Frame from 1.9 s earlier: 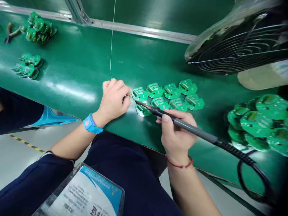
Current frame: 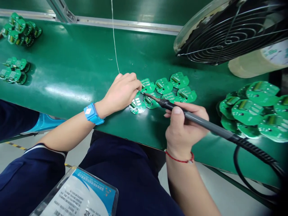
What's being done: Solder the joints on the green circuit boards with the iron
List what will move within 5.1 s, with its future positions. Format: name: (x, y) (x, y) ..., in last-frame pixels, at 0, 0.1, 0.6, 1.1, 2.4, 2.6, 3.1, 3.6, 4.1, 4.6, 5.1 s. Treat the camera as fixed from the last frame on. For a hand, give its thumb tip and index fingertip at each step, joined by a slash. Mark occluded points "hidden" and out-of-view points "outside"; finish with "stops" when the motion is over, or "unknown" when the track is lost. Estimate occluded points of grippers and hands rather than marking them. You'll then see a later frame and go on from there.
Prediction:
soldering iron: (194, 118) (193, 118) (194, 118) (193, 117) (195, 121) (188, 118) (192, 117) (210, 140) (202, 140) stops
solder wire: (115, 49) (115, 51) (118, 51) (125, 52) (120, 49) (133, 50) (112, 38) (110, 56) (112, 62) (118, 63) (120, 64)
left hand: (136, 87)/(138, 91) (137, 87)/(138, 91) (136, 87)/(141, 91) (139, 86)/(146, 86) (139, 86)/(146, 83) (145, 101)/(155, 96) (152, 102)/(147, 103) (130, 103)/(133, 105) (131, 102)/(134, 104) (139, 102)/(140, 104) (141, 102)/(142, 103)
right hand: (173, 107)/(175, 104) (173, 107)/(173, 104) (174, 107)/(175, 103) (172, 107)/(172, 103) (171, 109)/(175, 103) (167, 108)/(174, 97) (170, 105)/(180, 95) (186, 129)/(187, 121) (177, 128)/(177, 121) (178, 128)/(180, 120) (178, 128)/(180, 120)

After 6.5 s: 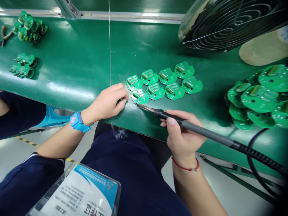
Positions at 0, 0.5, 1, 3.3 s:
soldering iron: (188, 125) (189, 127) (188, 127) outside
solder wire: (110, 57) (113, 58) (118, 59) outside
left hand: (123, 99)/(125, 103) (124, 98)/(126, 102) (129, 99)/(130, 103) (142, 74)/(137, 74)
right hand: (165, 119)/(166, 112) (165, 119)/(166, 112) (164, 120)/(165, 113) outside

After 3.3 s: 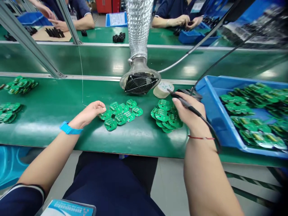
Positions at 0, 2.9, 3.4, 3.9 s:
soldering iron: (189, 106) hidden (245, 151) (169, 137)
green four-board circuit panel: (168, 112) (168, 112) (169, 109) (118, 115)
green four-board circuit panel: hidden hidden (168, 114) (120, 119)
left hand: (107, 108)/(105, 108) (157, 109)/(151, 105) (167, 105)/(161, 101) (112, 114)/(109, 110)

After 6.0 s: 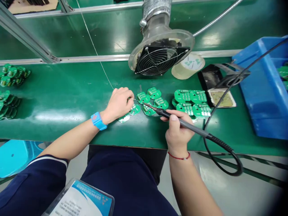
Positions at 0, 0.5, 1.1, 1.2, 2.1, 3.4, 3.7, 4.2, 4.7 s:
soldering iron: (182, 122) (181, 122) (181, 122) (181, 122) (187, 122) (182, 119) (181, 119) (184, 121) (170, 121)
solder wire: (100, 61) (104, 64) (112, 67) (111, 67) (109, 71) (114, 73) (117, 73) (111, 71) (118, 60)
left hand: (129, 99)/(131, 102) (130, 99)/(131, 102) (135, 100)/(134, 103) (135, 99)/(134, 102) (135, 99)/(135, 101) (135, 99)/(134, 101) (138, 100)/(136, 102) (138, 99)/(139, 101) (143, 108)/(142, 110)
right hand: (170, 114)/(166, 111) (169, 113)/(165, 111) (169, 113)/(164, 111) (169, 113)/(165, 111) (170, 112)/(165, 110) (167, 110)/(163, 107) (166, 110)/(163, 107) (168, 113)/(168, 105) (156, 111)/(158, 102)

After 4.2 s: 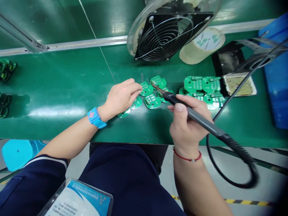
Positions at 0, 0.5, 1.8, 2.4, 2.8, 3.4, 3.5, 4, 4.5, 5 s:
soldering iron: (194, 115) (177, 115) (202, 114) (199, 114) (203, 114) (199, 112) (201, 112) (214, 134) (210, 134) (210, 134)
solder wire: (104, 56) (108, 41) (105, 51) (112, 54) (111, 54) (116, 54) (115, 54) (113, 56) (116, 60) (118, 62)
left hand: (139, 90)/(140, 93) (145, 100)/(144, 103) (141, 81)/(145, 84) (147, 83)/(148, 85) (148, 81)/(148, 85) (150, 84)/(150, 88) (148, 83)/(151, 86) (140, 100)/(140, 104) (140, 101)/(141, 104) (142, 101)/(142, 104)
right hand: (175, 105)/(175, 96) (160, 103)/(163, 93) (188, 103)/(184, 101) (182, 103)/(181, 99) (184, 103)/(183, 98) (182, 102)/(181, 97) (183, 102)/(183, 98) (197, 121)/(188, 118) (191, 121)/(181, 118) (192, 121)/(181, 118)

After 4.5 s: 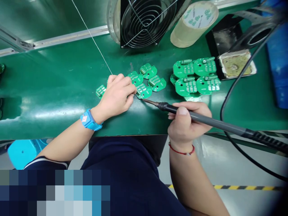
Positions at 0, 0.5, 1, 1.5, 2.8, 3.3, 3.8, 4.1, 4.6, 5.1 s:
solder wire: (99, 50) (102, 52) (106, 53) (105, 55) (101, 57) (103, 58) (97, 58) (95, 59) (88, 57) (103, 50)
left hand: (130, 93)/(132, 96) (133, 93)/(133, 96) (136, 92)/(136, 96) (141, 93)/(136, 98) (137, 94)/(136, 97) (139, 93)/(137, 95) (134, 88)/(137, 89) (133, 86)/(137, 88) (129, 83)/(133, 82) (134, 81)/(137, 84)
right hand: (180, 107)/(171, 106) (180, 106)/(171, 106) (182, 105)/(174, 105) (180, 105)/(173, 104) (182, 108)/(174, 107) (184, 108)/(176, 107) (182, 110)/(173, 108) (177, 108)/(170, 106) (176, 108)/(170, 106) (190, 105)/(183, 102)

